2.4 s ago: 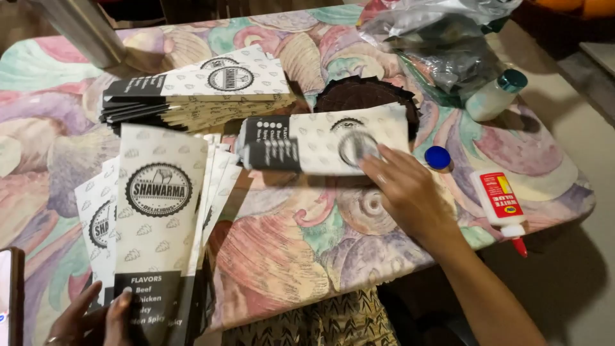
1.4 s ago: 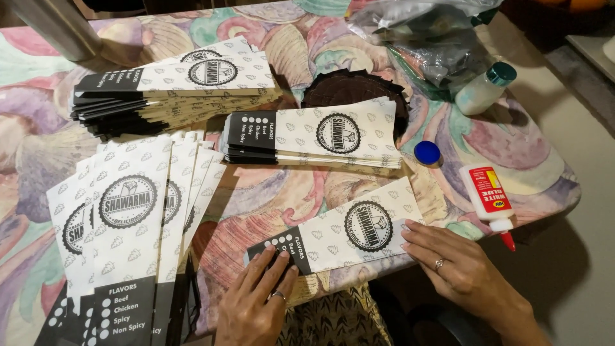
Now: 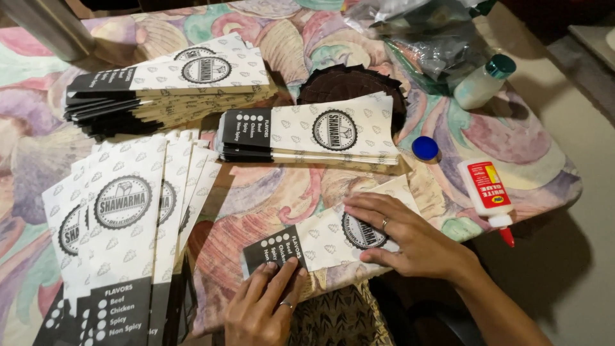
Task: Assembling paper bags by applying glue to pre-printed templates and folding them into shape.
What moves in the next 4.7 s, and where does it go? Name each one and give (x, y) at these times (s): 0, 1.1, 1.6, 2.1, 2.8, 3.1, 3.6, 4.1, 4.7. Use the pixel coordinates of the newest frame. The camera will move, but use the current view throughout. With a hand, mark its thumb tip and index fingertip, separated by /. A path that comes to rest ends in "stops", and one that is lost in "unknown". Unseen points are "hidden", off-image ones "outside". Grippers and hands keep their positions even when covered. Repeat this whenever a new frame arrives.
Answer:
left hand: (303, 287)/(306, 276) (272, 272)/(236, 246) (272, 274)/(233, 247) (268, 276)/(229, 246) (307, 281)/(311, 268) (307, 282)/(313, 266) (316, 290)/(325, 274) (351, 252)/(333, 212) (291, 275)/(267, 232)
right hand: (360, 258)/(343, 209) (356, 264)/(351, 185) (382, 239)/(381, 181) (385, 302)/(385, 251) (413, 254)/(410, 248) (410, 253)/(411, 248) (362, 255)/(346, 219) (379, 262)/(373, 200) (475, 214)/(464, 190)

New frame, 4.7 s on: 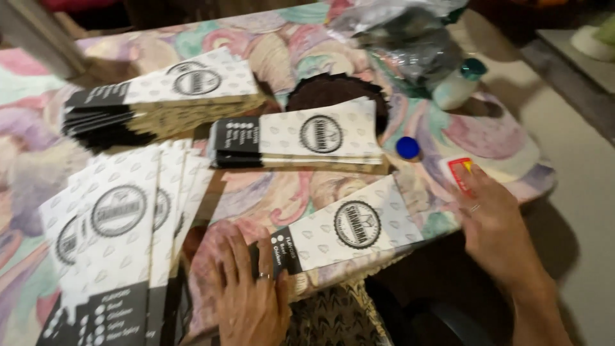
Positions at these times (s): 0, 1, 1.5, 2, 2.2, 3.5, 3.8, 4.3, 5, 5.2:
white glue bottle with red nozzle: (462, 180) (449, 216) (470, 207) (343, 249) (299, 257) hidden (467, 187) (467, 187) (473, 184) (502, 189)
printed shawarma paper bag: (327, 235) (332, 226) (329, 221) (330, 216) (327, 215) (316, 254) (129, 239) (122, 254) stops
printed shawarma paper bag: (294, 134) (294, 134) (294, 134) (294, 134) (294, 134) (294, 134) (296, 134) (317, 218) (321, 226) (321, 222)
left hand: (286, 273)/(262, 232) (280, 245)/(282, 244) (278, 235)/(278, 235) (280, 233)/(278, 242) (272, 247)/(273, 245) (296, 297)/(288, 293) (110, 306)/(88, 296) (274, 272)/(262, 265) (282, 282)/(287, 254) (265, 264)/(282, 250)
right hand: (459, 206)/(447, 184) (443, 228)/(456, 213) (468, 216)/(488, 204) (339, 267)/(346, 242) (302, 274)/(309, 247) (417, 159)/(413, 152) (335, 161)/(326, 142) (375, 247)/(367, 229) (465, 196)/(485, 162) (487, 198)/(507, 189)

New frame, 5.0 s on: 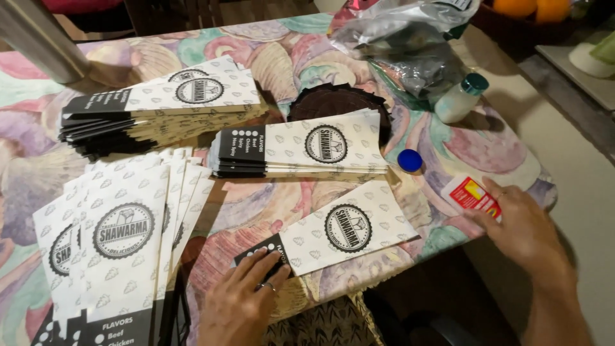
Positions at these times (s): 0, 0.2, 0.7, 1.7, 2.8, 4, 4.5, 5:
white glue bottle with red nozzle: (475, 200) (505, 207) (458, 230) (300, 271) (462, 205) (463, 195) (492, 236) (463, 239)
printed shawarma paper bag: (322, 240) (323, 237) (334, 238) (328, 232) (319, 257) (145, 261) stops
printed shawarma paper bag: (299, 143) (299, 143) (299, 143) (299, 143) (299, 143) (325, 237) (322, 237) (329, 235)
left hand: (281, 298)/(287, 268) (263, 279)/(282, 264) (263, 257)/(263, 256) (267, 248)/(266, 255) (302, 317)/(287, 301) (277, 293)/(286, 262) (259, 266)/(277, 249) (267, 244)/(267, 244)
right hand: (468, 212)/(487, 178) (490, 215)/(510, 207) (449, 243)/(475, 224) (296, 290)/(308, 257) (457, 204)/(470, 187) (456, 198)/(486, 172) (490, 246)/(515, 235) (456, 252)/(482, 226)

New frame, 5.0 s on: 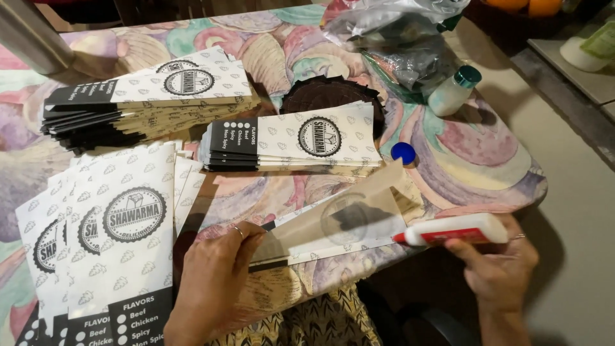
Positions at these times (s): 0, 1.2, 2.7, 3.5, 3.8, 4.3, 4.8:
white glue bottle with red nozzle: (455, 232) (309, 276) (452, 199) stops
printed shawarma paper bag: (322, 229) (323, 227) (136, 247) (125, 258) (128, 252) (135, 238) (223, 209)
printed shawarma paper bag: (292, 136) (292, 136) (289, 145) (271, 261) (274, 252) (304, 239) (276, 222)
left hand: (259, 238)/(259, 238) (250, 272)/(277, 248) (103, 314)/(85, 287) (44, 336)/(39, 332) (119, 322)/(51, 314) (135, 331)/(125, 312) (170, 262)/(145, 253)
right hand: (447, 244)/(474, 219) (315, 287)/(307, 234) (349, 168)/(327, 160) (349, 258)/(342, 246) (323, 263)/(310, 238) (346, 213)/(338, 199) (362, 224)/(355, 202)

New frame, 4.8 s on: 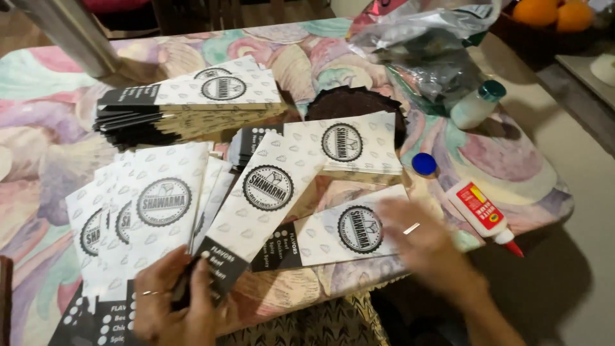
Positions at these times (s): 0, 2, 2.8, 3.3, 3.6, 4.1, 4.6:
round brown cloth pad: (356, 104) (292, 251) (313, 225) (456, 192) (370, 276) (450, 124) (363, 100)
printed shawarma paper bag: (252, 211) (326, 229) (336, 186) (251, 253) (126, 248) (121, 255) (121, 255)
left hand: (203, 258)/(182, 248) (287, 291)/(295, 295) (307, 302)/(296, 292) (189, 306)/(187, 295) (74, 288)/(68, 286) (116, 295)/(114, 296) (294, 270)/(303, 249)
right hand: (383, 233)/(377, 212) (261, 254)/(256, 245) (291, 260)/(267, 243) (529, 193)/(526, 186) (400, 255)/(396, 234) (493, 104)/(504, 88) (402, 236)/(393, 224)

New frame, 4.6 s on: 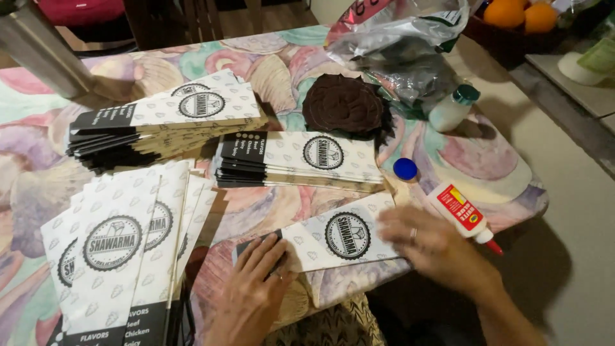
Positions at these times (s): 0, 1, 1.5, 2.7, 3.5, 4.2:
white glue bottle with red nozzle: (462, 211) (486, 219) (449, 233) (311, 276) (468, 217) (460, 204)
printed shawarma paper bag: (320, 242) (323, 242) (325, 243) (324, 238) (317, 250) (320, 280)
left hand: (286, 278)/(294, 257) (279, 286)/(293, 269) (272, 253)/(273, 256) (271, 265)/(277, 254) (310, 323)/(300, 294) (298, 327)/(294, 296)
right hand: (389, 238)/(380, 227) (484, 227)/(500, 204) (444, 245)/(462, 223) (312, 292)/(314, 264) (457, 211)/(468, 200) (357, 181)/(332, 171)

